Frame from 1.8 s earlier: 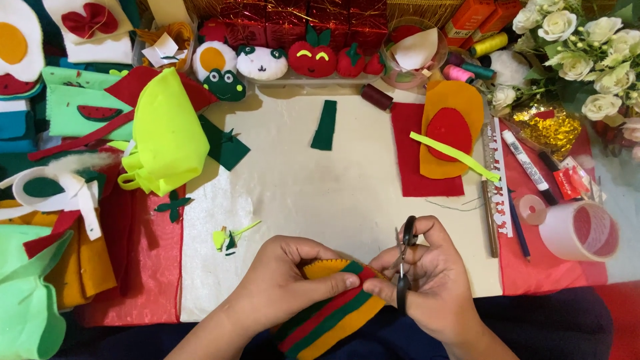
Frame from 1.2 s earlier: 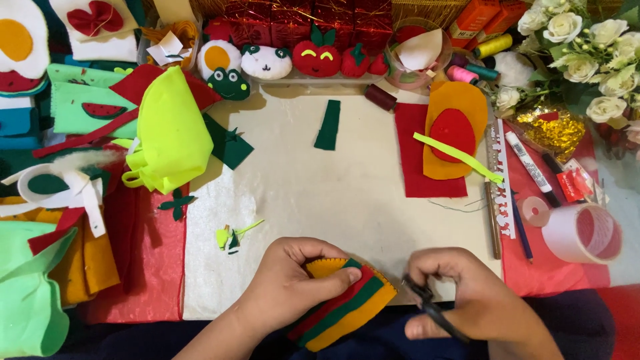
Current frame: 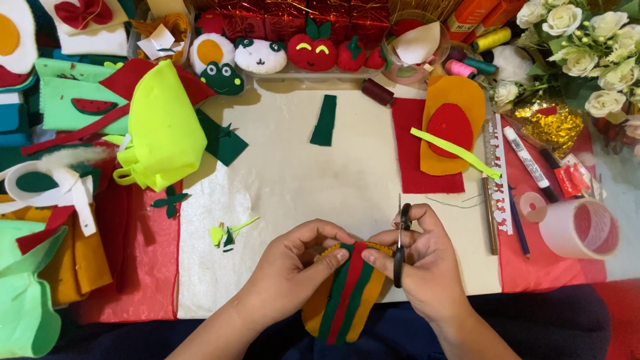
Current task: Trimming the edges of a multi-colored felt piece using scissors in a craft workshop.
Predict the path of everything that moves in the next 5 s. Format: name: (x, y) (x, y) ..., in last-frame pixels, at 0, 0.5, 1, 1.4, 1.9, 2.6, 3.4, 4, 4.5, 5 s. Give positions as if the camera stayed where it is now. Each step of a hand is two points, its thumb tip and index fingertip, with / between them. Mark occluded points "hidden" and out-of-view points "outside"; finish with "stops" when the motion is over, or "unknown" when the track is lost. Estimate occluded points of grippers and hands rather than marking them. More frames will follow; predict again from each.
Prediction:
mustard felt piece with green and red stripes: (346, 290) (347, 290) (343, 288) (341, 285) (346, 284) (342, 288) (344, 305) (344, 314) (343, 324) (342, 330)
black-handled scissors: (401, 243) (398, 240) (401, 243) (401, 240) (404, 240) (417, 274) (421, 285) (416, 285) (415, 290) (415, 295)
left hand: (346, 252)/(353, 244) (347, 255)/(352, 248) (344, 248)/(343, 234) (346, 251)/(335, 239) (345, 262)/(356, 240) (352, 261)/(342, 227) (358, 278)/(349, 243) (361, 287)/(355, 251) (366, 301)/(362, 262) (367, 313)/(367, 273)
right hand: (367, 255)/(396, 224) (365, 250)/(395, 223) (363, 253)/(393, 227) (364, 251)/(393, 224) (367, 251)/(397, 222) (400, 305)/(435, 275) (413, 320)/(453, 291) (407, 319)/(445, 293) (408, 326)/(443, 292) (411, 331)/(442, 291)

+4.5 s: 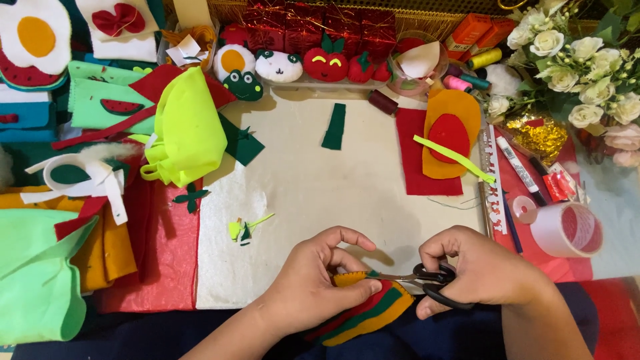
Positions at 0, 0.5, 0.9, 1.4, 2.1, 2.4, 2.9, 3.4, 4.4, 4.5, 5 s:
mustard felt piece with green and red stripes: (360, 307) (359, 313) (358, 313) (352, 289) (349, 274) (350, 274) (344, 278) (342, 275) (341, 271) (341, 272) (337, 236)
black-handled scissors: (422, 281) (421, 286) (424, 283) (424, 267) (412, 236) (409, 236) (402, 237) (398, 240) (396, 227) (397, 228) (394, 234)
left hand: (381, 285)/(376, 252) (382, 296)/(381, 261) (383, 298)/(382, 263) (367, 265)/(360, 237) (353, 242)/(346, 213) (357, 246)/(349, 213) (348, 237)/(344, 214) (344, 235)/(339, 215) (348, 238)/(337, 214) (348, 239)/(337, 214) (321, 215)/(307, 192)
right hand: (415, 314)/(447, 283) (418, 320)/(446, 281) (423, 317)/(451, 275) (408, 301)/(421, 262) (373, 249)/(404, 217) (374, 247)/(405, 218) (369, 244)/(396, 221) (366, 242)/(404, 226) (361, 236)/(399, 214) (361, 236)/(401, 213) (363, 250)/(387, 214)

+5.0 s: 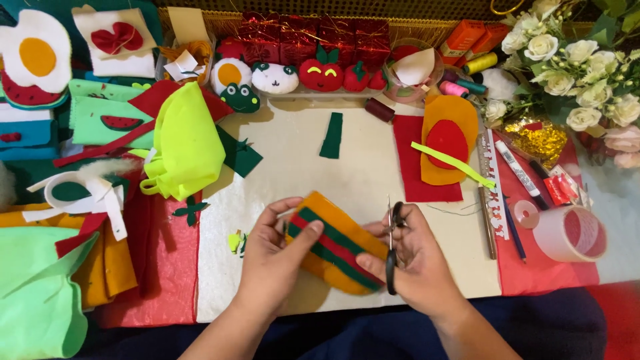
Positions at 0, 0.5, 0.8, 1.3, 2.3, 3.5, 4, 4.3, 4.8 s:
mustard felt piece with green and red stripes: (335, 246) (342, 237) stops
black-handled scissors: (392, 243) (405, 216) (402, 229) (423, 222) (404, 241) (402, 241) (415, 229) (402, 231) (414, 224)
small neon and dark green felt scraps: (237, 242) hidden hidden hidden (236, 214) (228, 206) stops
left hand: (318, 226)/(304, 202) (296, 237)/(285, 213) (314, 231)/(311, 215) (281, 235)/(289, 215) (242, 230)/(235, 196) (223, 209)/(188, 193) (306, 235)/(310, 213) (297, 235)/(304, 227) (297, 230)/(304, 218)
right hand: (361, 260)/(385, 223) (392, 233)/(419, 208) (395, 244)/(401, 221) (410, 242)/(429, 216) (384, 261)/(406, 223) (384, 262)/(406, 222) (398, 252)/(419, 211) (404, 247)/(410, 219) (405, 245)/(419, 212)

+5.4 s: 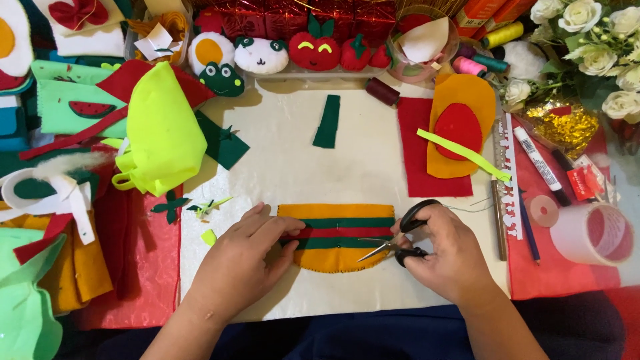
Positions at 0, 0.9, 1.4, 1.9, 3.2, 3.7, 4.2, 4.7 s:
mustard felt piece with green and red stripes: (337, 237) (337, 237) (337, 237) (337, 237) (337, 237) (336, 237) (338, 267) (336, 269)
black-handled scissors: (399, 240) (405, 238) (389, 247) (385, 249) (443, 207) (415, 207) stops
left hand: (293, 243)/(297, 228) (294, 244)/(298, 227) (294, 242)/(298, 228) (300, 247)/(304, 237) (309, 252)/(305, 218) (317, 249)/(334, 223) (341, 264)/(336, 239) (348, 276)/(345, 251)
right hand: (406, 254)/(407, 224) (402, 254)/(415, 220) (390, 263)/(389, 231) (394, 262)/(392, 234) (424, 238)/(451, 181) (348, 260)/(358, 256) (358, 255)/(358, 247) (348, 261)/(350, 258)

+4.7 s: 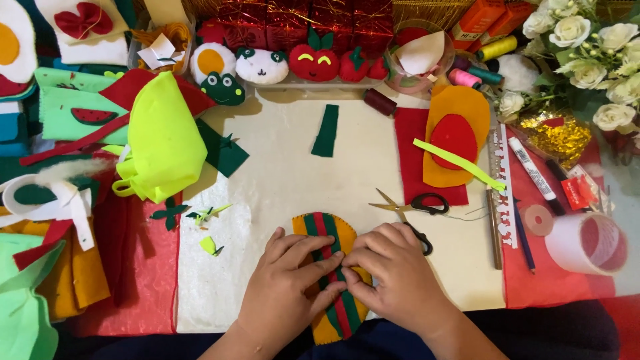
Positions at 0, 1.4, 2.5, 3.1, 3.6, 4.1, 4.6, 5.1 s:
left hand: (344, 283)/(342, 258) (337, 294)/(289, 224) (335, 284)/(336, 241) (339, 286)/(340, 244) stops
right hand: (344, 269)/(347, 266) (354, 275)/(365, 246) (348, 281)/(344, 270) (345, 278)/(350, 279) (349, 278)/(355, 280) (352, 278)/(356, 281) stops

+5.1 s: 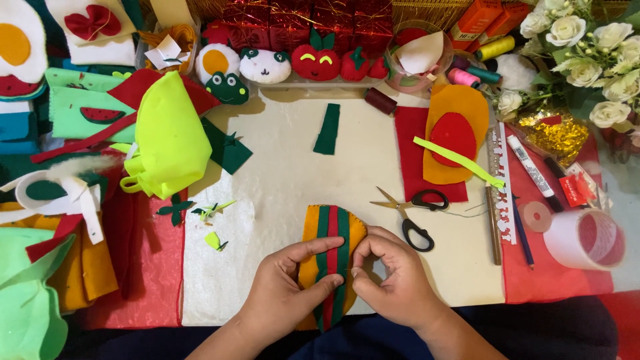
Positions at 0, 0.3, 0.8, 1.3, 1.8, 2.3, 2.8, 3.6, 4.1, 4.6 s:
left hand: (342, 277)/(342, 238) (342, 278)/(342, 238) (342, 277)/(342, 238) (341, 277)/(342, 238) (341, 277)/(342, 238) (336, 274)/(336, 234) (331, 266)/(332, 236) (334, 267)/(335, 236) (332, 266)/(334, 236) (325, 257)/(331, 236)
right hand: (357, 271)/(360, 274) (359, 271)/(361, 274) (359, 270)/(362, 274) (360, 269)/(364, 272) (363, 271)/(366, 272) (358, 268)/(358, 264) (353, 264)/(352, 273) (359, 263)/(361, 277) (366, 266)/(366, 275) (371, 265)/(367, 274)

